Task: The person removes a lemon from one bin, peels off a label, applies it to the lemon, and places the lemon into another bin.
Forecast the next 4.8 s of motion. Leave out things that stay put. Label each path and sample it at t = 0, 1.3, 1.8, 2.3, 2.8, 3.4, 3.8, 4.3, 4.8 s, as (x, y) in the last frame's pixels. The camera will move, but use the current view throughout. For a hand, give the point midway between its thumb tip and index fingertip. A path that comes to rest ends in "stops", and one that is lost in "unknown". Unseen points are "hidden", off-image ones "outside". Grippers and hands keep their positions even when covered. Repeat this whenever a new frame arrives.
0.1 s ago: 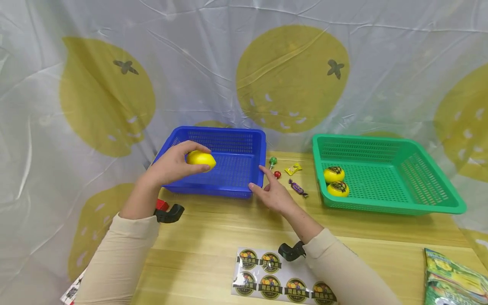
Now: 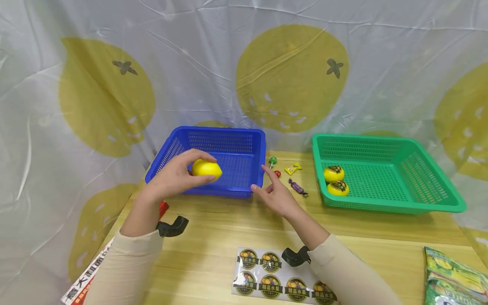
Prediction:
yellow lemon: (206, 170) (284, 221) (298, 217) stops
round black and gold sticker: (270, 262) (271, 260) (271, 260) (272, 262) (280, 247) (288, 229) (295, 212) (296, 211) (296, 207)
left hand: (210, 173) (279, 221) (246, 257) (246, 258) (257, 250) (275, 229) (285, 219) (285, 219) (284, 214)
right hand: (252, 177) (266, 260) (267, 259) (271, 259) (281, 244) (292, 232) (299, 209) stops

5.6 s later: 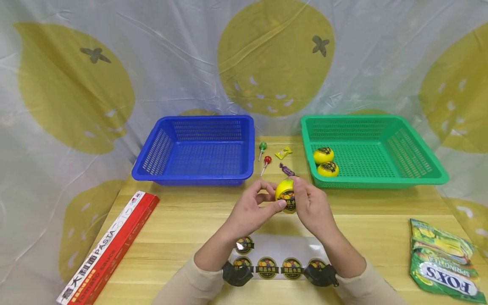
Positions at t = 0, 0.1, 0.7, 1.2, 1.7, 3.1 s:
yellow lemon: (286, 195) (287, 194) (269, 196) (281, 196) (282, 196) (345, 159)
round black and gold sticker: (288, 200) (288, 199) (265, 203) (281, 197) (279, 198) (345, 157)
left hand: (274, 201) (272, 199) (267, 183) (272, 190) (277, 198) (338, 161)
right hand: (285, 181) (286, 178) (265, 194) (278, 183) (277, 189) (372, 174)

